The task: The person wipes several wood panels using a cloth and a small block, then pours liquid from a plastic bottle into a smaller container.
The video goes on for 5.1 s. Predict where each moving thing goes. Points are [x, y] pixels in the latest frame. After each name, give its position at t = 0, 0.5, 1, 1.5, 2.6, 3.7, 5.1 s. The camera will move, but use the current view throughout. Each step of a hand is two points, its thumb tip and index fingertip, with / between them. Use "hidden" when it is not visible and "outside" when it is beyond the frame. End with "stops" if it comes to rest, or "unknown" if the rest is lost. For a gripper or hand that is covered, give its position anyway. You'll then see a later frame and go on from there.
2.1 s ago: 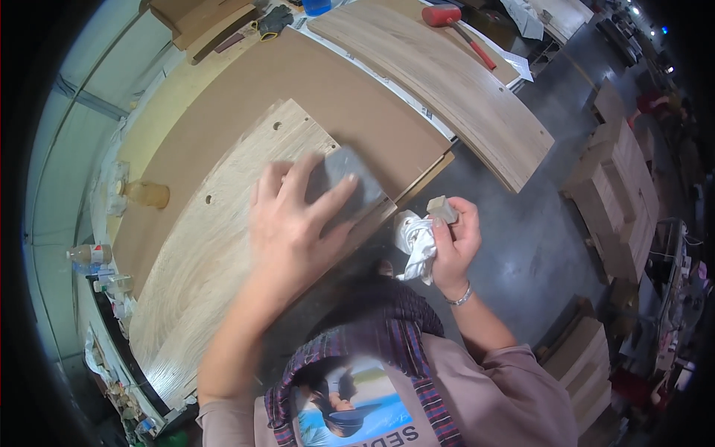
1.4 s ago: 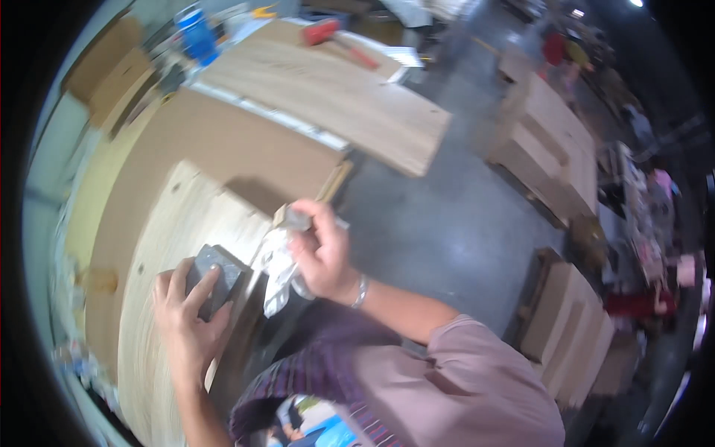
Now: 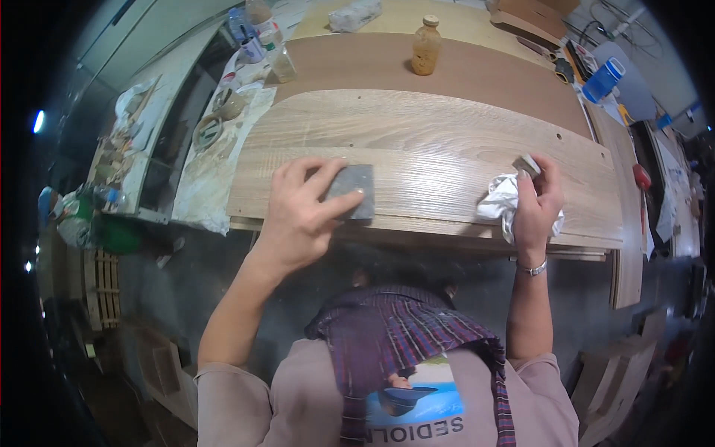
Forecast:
dark gray sanding sponge: [350, 191] [247, 134] hidden hidden [264, 173] stops
white wiping cloth: [505, 205] [513, 206] [477, 195] [387, 221] [252, 280] [250, 250] [296, 85]
small pale block: [526, 167] [539, 172] [502, 150] [488, 153] [239, 203] [291, 91] [246, 122]
left hand: [325, 221]/[357, 192] [241, 156]/[243, 120] [251, 154]/[239, 122] [365, 205]/[374, 165] [240, 292]/[235, 269] [238, 258]/[235, 237] [260, 116]/[257, 92]
right hand: [526, 174]/[532, 157] [533, 180]/[540, 163] [495, 158]/[504, 139] [485, 153]/[490, 143] [241, 209]/[233, 194] [286, 95]/[295, 91] [315, 97]/[300, 80]

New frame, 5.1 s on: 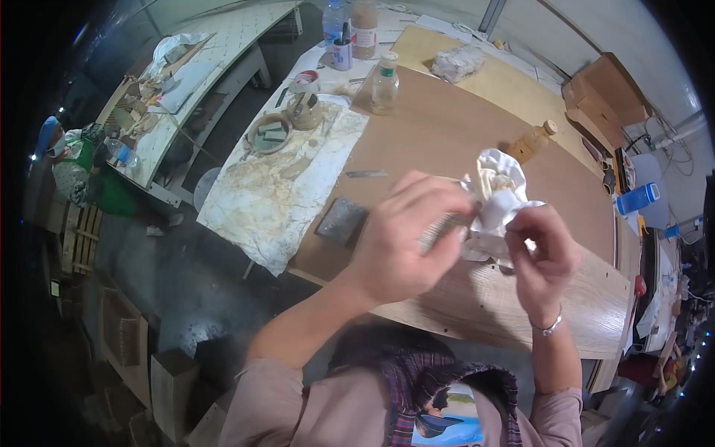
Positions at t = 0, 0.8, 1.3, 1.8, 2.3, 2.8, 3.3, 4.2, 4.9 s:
white wiping cloth: [498, 207] [511, 196] [513, 199] [511, 197] [512, 194] [514, 196] [512, 196] [507, 206] [504, 207]
small pale block: [441, 229] hidden hidden [327, 319] [302, 249] [287, 162] [289, 170] [330, 278] [346, 265]
wood panel with a rounded corner: [508, 285] [496, 274] stops
left hand: [461, 231]/[478, 208] [383, 322]/[401, 304] [344, 307]/[360, 317] [319, 325]/[341, 312] [292, 250]/[305, 238] [288, 168]/[290, 159] [288, 173]/[289, 163] [322, 286]/[330, 264] [346, 270]/[351, 252]
right hand: [510, 231]/[517, 217] [471, 232]/[478, 205] [471, 234]/[479, 208] [475, 230]/[480, 205] [480, 232]/[483, 207] [481, 234]/[485, 210] [480, 232]/[484, 209] [494, 226]/[502, 218] [492, 222]/[501, 217]

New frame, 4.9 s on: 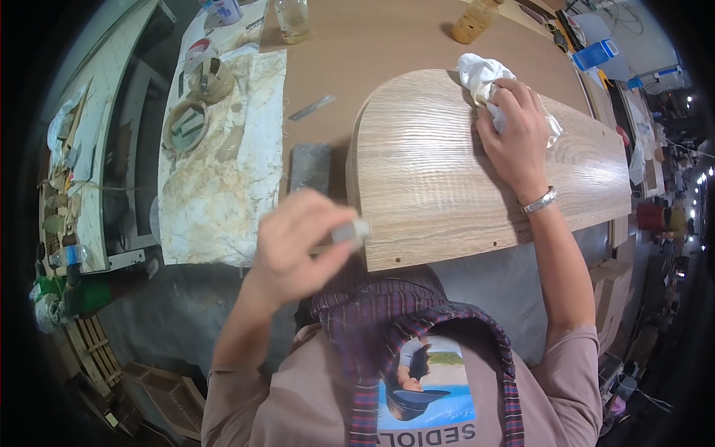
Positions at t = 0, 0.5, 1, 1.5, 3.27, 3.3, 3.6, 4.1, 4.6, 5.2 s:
white wiping cloth: [494, 89] [464, 146] [458, 155] [458, 152] [454, 154] stops
small pale block: [351, 231] [427, 129] [467, 143] [468, 144] [475, 131] [476, 131] [476, 131] [476, 132] [477, 132] [469, 136]
clear plastic bottle with green label: [292, 17] [292, 17] [285, 9] [282, 21] [185, 151] [186, 151] [182, 163] [186, 162] [197, 130] [292, 28]
left hand: [352, 236]/[351, 214] [404, 132]/[426, 105] [293, 28]/[273, 12] [301, 28]/[279, 17] [173, 166]/[176, 138] [173, 166]/[176, 138] [169, 179]/[172, 151] [170, 179]/[175, 151] [195, 152]/[186, 122] [307, 41]/[289, 25]
right hand: [486, 110]/[495, 102] [457, 143]/[474, 122] [462, 154]/[478, 135] [465, 156]/[480, 133] [467, 138]/[482, 126] [467, 138]/[482, 126] [465, 138]/[482, 126] [466, 140]/[483, 128] [465, 139]/[482, 125] [467, 146]/[481, 124]

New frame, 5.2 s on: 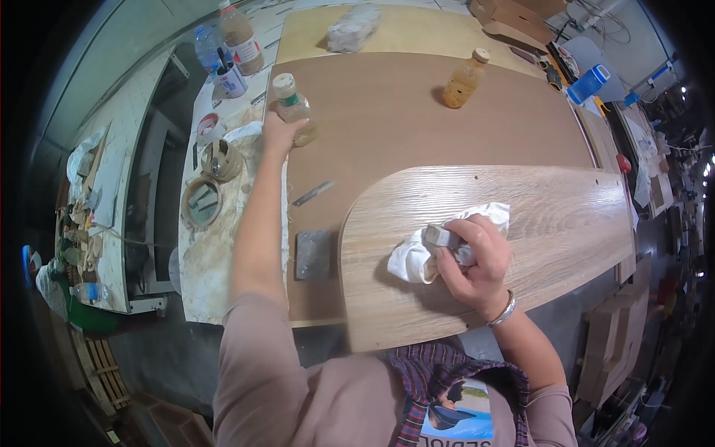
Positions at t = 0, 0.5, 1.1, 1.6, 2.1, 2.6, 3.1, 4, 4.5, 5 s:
white wiping cloth: [425, 253] [440, 257] [274, 279] [320, 252] [296, 290] [259, 341] [275, 349] [280, 329] [280, 315] [278, 308]
small pale block: [440, 237] [464, 230] [478, 207] [439, 225] [415, 290] [358, 342] [357, 314] [386, 158] [385, 170] [425, 158]
left hand: [308, 124]/[290, 106] [434, 306]/[432, 234] [251, 299]/[243, 286] [329, 268]/[312, 228] [264, 292]/[266, 275] [233, 355]/[230, 334] [255, 358]/[250, 346] [263, 334]/[260, 321] [262, 317]/[261, 305] [259, 309]/[258, 299]
right hand: [440, 245]/[450, 227] [462, 249]/[469, 226] [491, 212]/[487, 193] [450, 228]/[442, 212] [417, 292]/[407, 271] [367, 341]/[350, 334] [364, 323]/[354, 311] [382, 164]/[390, 156] [377, 176]/[393, 173] [426, 159]/[441, 162]

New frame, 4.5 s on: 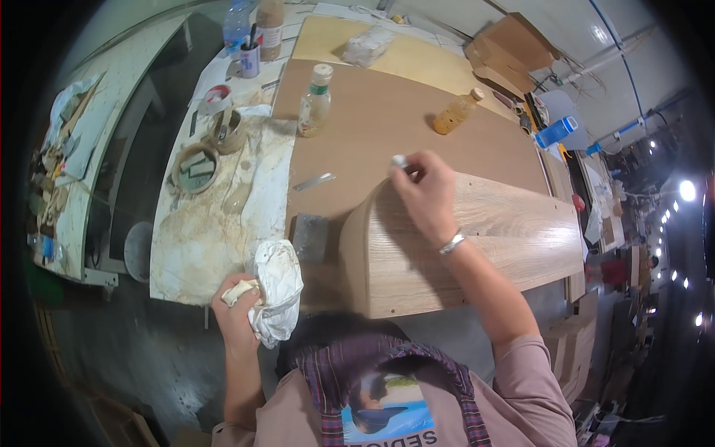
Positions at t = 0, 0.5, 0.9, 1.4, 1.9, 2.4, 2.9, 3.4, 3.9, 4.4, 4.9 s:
white wiping cloth: [274, 292] [271, 285] [263, 270] [282, 219] [525, 211] [529, 203] stops
small pale block: [401, 163] [431, 162] [482, 170] [539, 194] [576, 211] [571, 204] [572, 210] [574, 218] [577, 227] [583, 281] [581, 279]
wood panel with a rounded corner: [475, 235] [475, 235] [475, 235] [475, 235] [475, 235] [503, 245] [505, 242] [506, 241] stops
left hand: [254, 292]/[254, 279] [251, 283]/[251, 273] [240, 268]/[241, 257] [245, 236]/[243, 212] [525, 226]/[523, 214] [528, 221]/[535, 201] [527, 222]/[533, 202] [524, 220]/[530, 199] [525, 218]/[532, 199] [523, 215]/[529, 198] [522, 212]/[531, 196]
right hand: [394, 167]/[407, 167] [432, 162]/[442, 167] [479, 171]/[485, 179] [537, 194]/[540, 198] [575, 212]/[575, 214] [573, 204]/[570, 204] [571, 212]/[571, 207] [573, 220]/[573, 216] [575, 231]/[575, 227] [580, 282]/[582, 278] [578, 279]/[581, 278]

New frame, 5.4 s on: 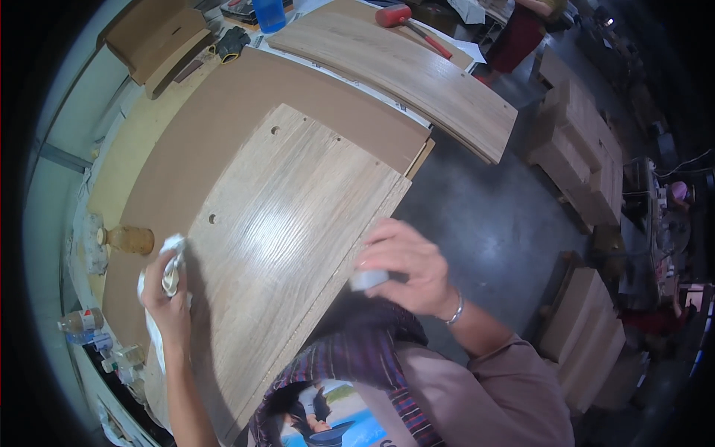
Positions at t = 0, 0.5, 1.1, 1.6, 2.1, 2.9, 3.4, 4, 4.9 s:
white wiping cloth: [163, 288] [303, 146] [251, 161] [216, 206] [214, 208] [212, 212] [165, 276] [146, 360] [148, 383]
small pale block: [369, 279] [353, 275] [430, 192] [405, 178] [409, 170] [410, 200] [369, 260] [265, 408] outside
wood panel with a rounded corner: [218, 307] [218, 307] [218, 307] [243, 307] [247, 298] [249, 294] [237, 291] [231, 327] [223, 357]
left hand: [179, 269]/[175, 253] [386, 181]/[396, 169] [262, 179]/[267, 160] [263, 211]/[262, 194] [263, 212]/[263, 194] [263, 208]/[261, 193] [185, 272]/[178, 255] [151, 359]/[147, 351] [150, 355]/[146, 341]
right hand: [363, 291]/[363, 267] [349, 289]/[349, 261] [418, 203]/[429, 182] [408, 182]/[402, 172] [414, 174]/[408, 165] [404, 205]/[412, 192] [365, 266]/[374, 257] [261, 407]/[266, 408] outside

